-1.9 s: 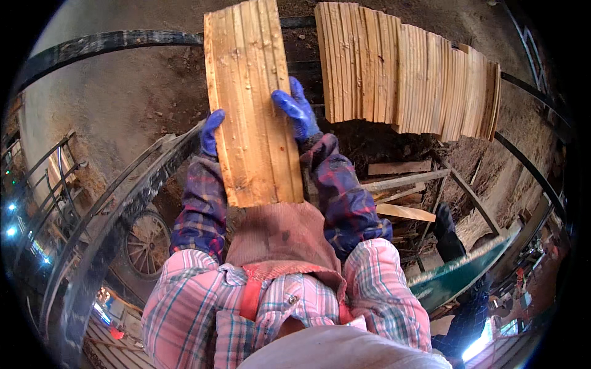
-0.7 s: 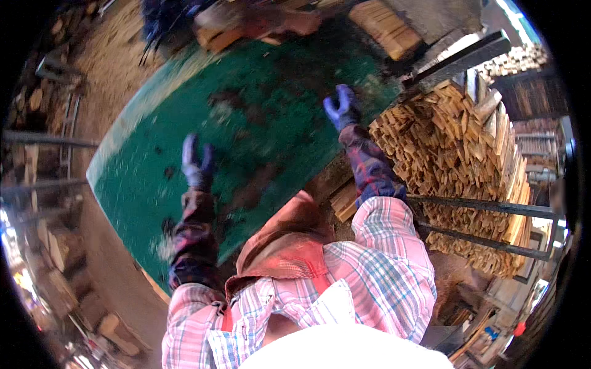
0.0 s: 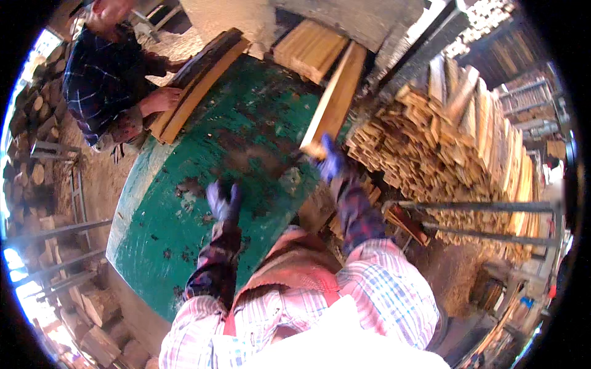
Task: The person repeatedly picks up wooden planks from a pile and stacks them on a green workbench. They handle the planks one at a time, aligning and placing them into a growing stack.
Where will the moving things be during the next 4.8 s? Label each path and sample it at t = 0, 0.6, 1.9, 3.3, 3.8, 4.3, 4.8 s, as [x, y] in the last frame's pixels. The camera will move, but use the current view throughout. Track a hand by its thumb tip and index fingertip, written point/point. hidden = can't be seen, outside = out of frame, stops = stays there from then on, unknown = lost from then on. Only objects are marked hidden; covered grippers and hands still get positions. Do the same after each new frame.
wooden offcut plank: [334, 99] [456, 129] hidden hidden hidden hidden hidden
bundle of wooden planks: [309, 50] [309, 50] [301, 50] [166, 323] [181, 321] [170, 328] [168, 332]
pale plank with dark streak: hidden hidden hidden hidden hidden [184, 287] [175, 272]
left hand: [240, 188]/[227, 178] [461, 146]/[455, 121] [269, 59]/[271, 62] [204, 323]/[197, 313] [207, 300]/[184, 305] [206, 300]/[181, 304] [200, 294]/[182, 288]
right hand: [327, 135]/[317, 138] [421, 192]/[421, 183] [316, 56]/[313, 58] [190, 292]/[195, 287] [202, 285]/[199, 271] [203, 271]/[204, 264] [212, 265]/[194, 245]

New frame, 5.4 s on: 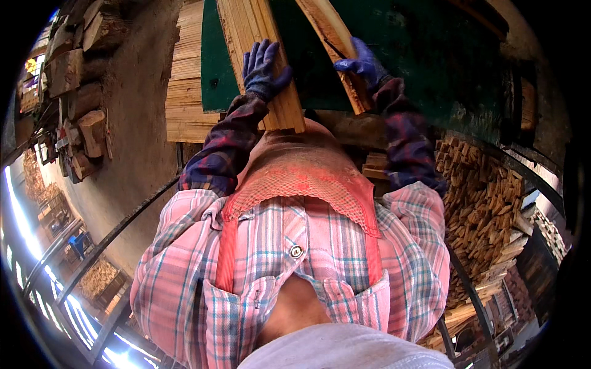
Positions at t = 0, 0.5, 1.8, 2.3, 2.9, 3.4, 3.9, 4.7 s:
bundle of wooden planks: [260, 57] [260, 57] [361, 68] [361, 68] [284, 40] [306, 29] [342, 1] [342, 1]
pale plank with dark streak: [336, 48] [348, 43] [348, 43] [348, 43] [350, 22] hidden hidden hidden
bark-edged wooden plank: hidden [298, 56] [508, 261] hidden hidden hidden hidden hidden
pale wooden offcut plank: hidden hidden hidden hidden hidden hidden [502, 116] [473, 172]
left hand: [288, 66]/[277, 43] [287, 65]/[282, 46] [310, 28]/[300, 10] [300, 78]/[280, 65] [280, 92]/[243, 77] [277, 51]/[253, 39] [447, 67]/[440, 56] [401, 43]/[398, 33]
right hand: [337, 64]/[341, 42] [293, 93]/[302, 70] [499, 253]/[500, 263] [500, 184]/[500, 183] [330, 68]/[346, 40] [358, 56]/[353, 54] [496, 119]/[488, 115] [422, 190]/[430, 186]

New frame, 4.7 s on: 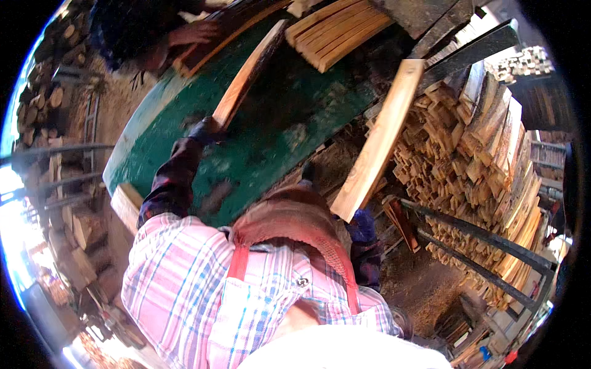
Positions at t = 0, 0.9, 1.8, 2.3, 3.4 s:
bundle of wooden planks: [127, 207] [127, 207] [127, 207] [127, 207] [163, 253]
bundle of wooden planks: [338, 32] [338, 32] [324, 35] [274, 87] [162, 213]
curved plank with dark bark: [248, 76] [440, 106] hidden hidden hidden
left hand: [219, 135]/[214, 126] [369, 165]/[372, 131] [284, 25]/[267, 27] [260, 117]/[258, 132] [151, 242]/[159, 233]
right hand: [344, 214]/[353, 199] [448, 113]/[451, 109] [363, 49]/[364, 48] [285, 87]/[293, 82] [145, 201]/[149, 193]

